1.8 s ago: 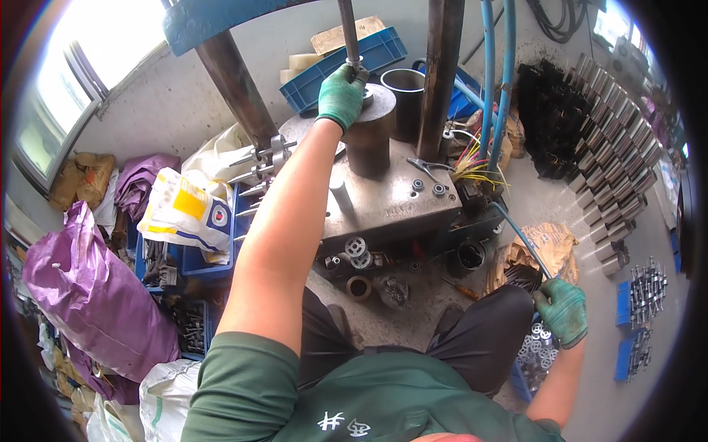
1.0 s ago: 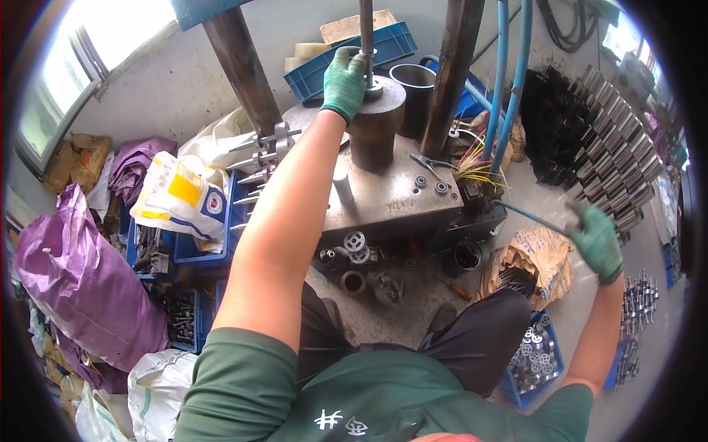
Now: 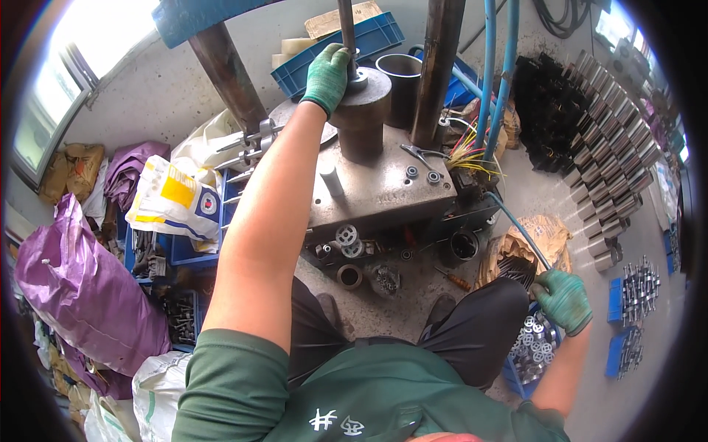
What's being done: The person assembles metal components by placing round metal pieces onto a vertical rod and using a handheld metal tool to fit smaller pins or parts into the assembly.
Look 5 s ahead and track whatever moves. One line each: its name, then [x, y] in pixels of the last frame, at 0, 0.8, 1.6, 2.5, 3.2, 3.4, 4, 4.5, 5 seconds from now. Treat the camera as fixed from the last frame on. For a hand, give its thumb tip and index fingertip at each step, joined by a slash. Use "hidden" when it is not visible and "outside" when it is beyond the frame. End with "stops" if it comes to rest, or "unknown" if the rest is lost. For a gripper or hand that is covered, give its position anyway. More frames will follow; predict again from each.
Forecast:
blue press lever: [520, 230] [523, 223] [538, 166] [542, 201] [534, 209] [528, 210] [531, 221] stops
steel pressing sleeve: [346, 24] [347, 24] [345, 20] [380, 183] stops
steel shaft with rotor and bearing: [353, 71] [354, 70] [357, 73] [401, 234] [296, 206] [256, 177] stops
left hand: [344, 51]/[353, 51] [346, 54]/[351, 52] [356, 58]/[354, 50] [392, 205]/[402, 214] [284, 183]/[291, 182] [230, 173]/[238, 173] [202, 256]/[205, 253] [269, 339]/[265, 339] [270, 341]/[275, 340]
right hand: [538, 289]/[541, 285] [552, 270]/[549, 261] [565, 99]/[567, 99] [580, 177]/[580, 168] [574, 200]/[574, 187] [567, 205]/[567, 192] [465, 227]/[456, 215] [458, 228]/[445, 216] [416, 188]/[412, 173]

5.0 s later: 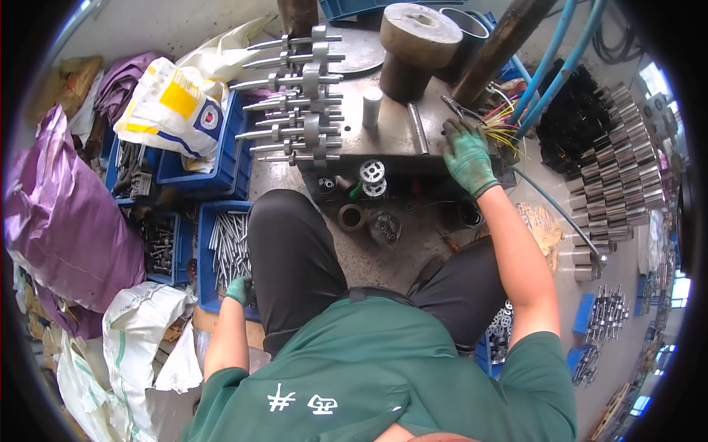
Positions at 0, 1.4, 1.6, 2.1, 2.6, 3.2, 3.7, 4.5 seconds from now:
steel shaft: hidden [441, 190] [441, 192] [441, 189] [447, 185] [442, 174] [445, 173] [415, 202]
perforated round metal rotor: [372, 171] [372, 171] [372, 171] [372, 171] [372, 171] [372, 171] [377, 175] [388, 195]
small ball bearing: hidden [452, 163] [452, 167] [450, 169] [456, 171] [438, 180] hidden hidden
left hand: [258, 273]/[263, 272] [437, 225]/[430, 216] [435, 224]/[427, 212] [433, 219]/[432, 206] [431, 211]/[436, 197] [430, 205]/[437, 196] [383, 185]/[387, 194] [392, 184]/[384, 175]
right hand: [455, 147]/[454, 131] [458, 170]/[454, 154] [465, 165]/[458, 153] [462, 163]/[445, 158] [466, 163]/[448, 155] [446, 169]/[429, 166] [438, 167]/[432, 166] [421, 207]/[420, 197]

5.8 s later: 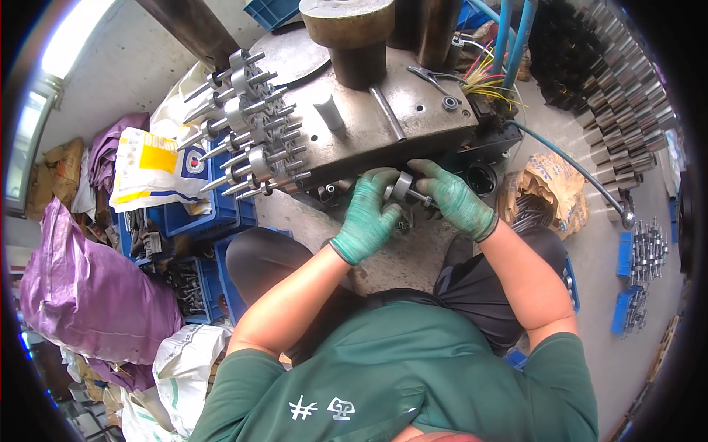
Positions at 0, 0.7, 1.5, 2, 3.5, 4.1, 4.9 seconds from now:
blue press lever: [575, 166] [575, 166] [575, 166] [575, 166] [561, 154] [582, 112] [572, 145]
steel pressing sleeve: [387, 113] [387, 113] [387, 113] [387, 113] [417, 135] outside outside
steel shaft: [416, 196] [442, 206] [416, 188] [428, 174] [406, 176] outside outside
perforated round metal rotor: [402, 186] [392, 197] [409, 159] [429, 29] outside stops
small ball bearing: [428, 201] hidden hidden [426, 167] hidden outside outside
left hand: [398, 208]/[397, 174] [402, 196]/[386, 190] [425, 210]/[430, 202] [436, 189]/[442, 188] [411, 165]/[407, 139] outside outside
right hand: [418, 185]/[411, 166] [419, 216]/[427, 197] [412, 163]/[416, 141] [421, 47]/[437, 17] [593, 193]/[591, 172] [600, 35]/[611, 19] [604, 135]/[603, 117]

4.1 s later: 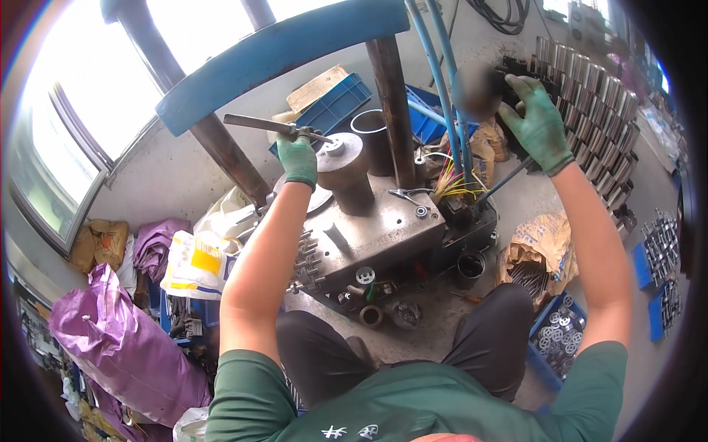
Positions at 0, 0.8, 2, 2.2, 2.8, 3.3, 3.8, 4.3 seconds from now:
blue press lever: [507, 179] [505, 209] [502, 236] [501, 236] [506, 180] [502, 233] stops
steel pressing sleeve: [257, 123] [298, 83] [314, 85] [315, 89] [321, 95] [322, 100] stops
steel shaft: [310, 135] [322, 130] [331, 127] [331, 129] [334, 128] [333, 130] [330, 130] [333, 136]
small ball bearing: [293, 130] [315, 115] [324, 113] [324, 116] [329, 117] [327, 117] [326, 120] hidden
left hand: [304, 129]/[294, 123] [327, 120]/[320, 114] [335, 124]/[336, 127] [335, 124]/[337, 127] [339, 123]/[339, 122] [339, 125]/[338, 124] [338, 126]/[335, 126] [329, 119]/[331, 121]
right hand: [501, 106]/[508, 82] [526, 187]/[527, 171] [532, 283]/[538, 282] [533, 282]/[538, 281] [527, 104]/[527, 91] [541, 275]/[536, 269] [541, 271]/[536, 265] [538, 283]/[538, 279]

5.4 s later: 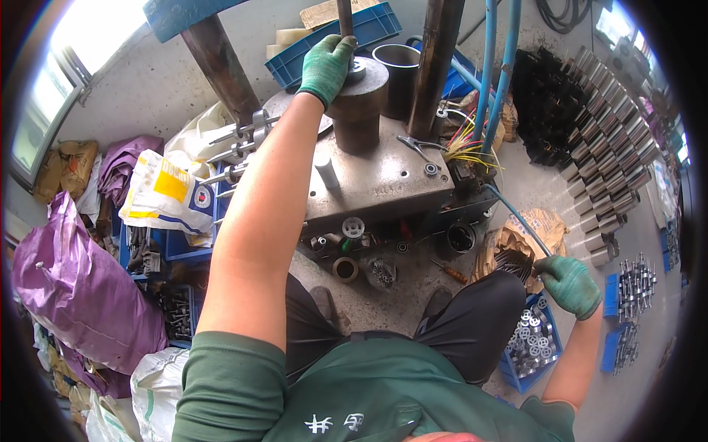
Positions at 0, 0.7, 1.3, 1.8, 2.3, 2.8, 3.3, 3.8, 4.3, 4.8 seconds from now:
blue press lever: [520, 219] [538, 162] [540, 165] [539, 192] [535, 195] [516, 198] [549, 211] stops
steel pressing sleeve: [344, 18] [343, 18] [410, 110] [368, 177] stops
steel shaft: [351, 60] [349, 60] [370, 155] [383, 229] [380, 235] [253, 186] [268, 178] stops
perforated round metal rotor: [355, 72] [355, 74] [375, 171] [386, 238] [335, 219] [261, 193] stops
left hand: [353, 41]/[351, 44] [353, 41]/[352, 40] [392, 127]/[394, 113] [376, 202]/[387, 211] [381, 243]/[386, 247] [219, 192]/[228, 186] [247, 226]/[248, 213] [379, 241]/[382, 232] [394, 243]/[396, 234] [396, 263]/[397, 256]
right hand: [546, 276]/[539, 265] [574, 93]/[578, 87] [573, 101]/[575, 98] [581, 167]/[582, 160] [578, 182]/[579, 171] [551, 216]/[552, 201] [495, 241]/[490, 227] [430, 280]/[419, 279] [390, 275]/[385, 270] [399, 286]/[396, 279]

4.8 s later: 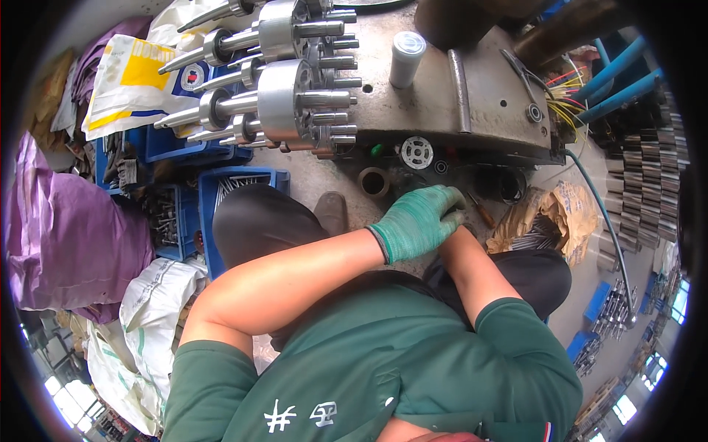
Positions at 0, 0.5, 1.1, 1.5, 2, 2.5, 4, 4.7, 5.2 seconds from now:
metal pliers: [523, 75] [523, 75] [523, 75] [523, 75] [523, 75] [523, 75] [523, 75] [498, 59] [584, 116]
left hand: [457, 216]/[458, 204] [451, 181]/[454, 171] [445, 173]/[446, 166] [447, 175]/[448, 167] [454, 179]/[456, 169] [450, 178]/[453, 168] [458, 99]/[468, 95] [449, 98]/[463, 95] [465, 99]/[476, 99]
right hand: [423, 208]/[421, 198] [412, 196]/[410, 182] [413, 192]/[417, 180] [414, 186]/[413, 174] [419, 187]/[419, 170] [425, 185]/[422, 169] [550, 68]/[546, 60] [502, 65]/[501, 49] [605, 99]/[595, 85]

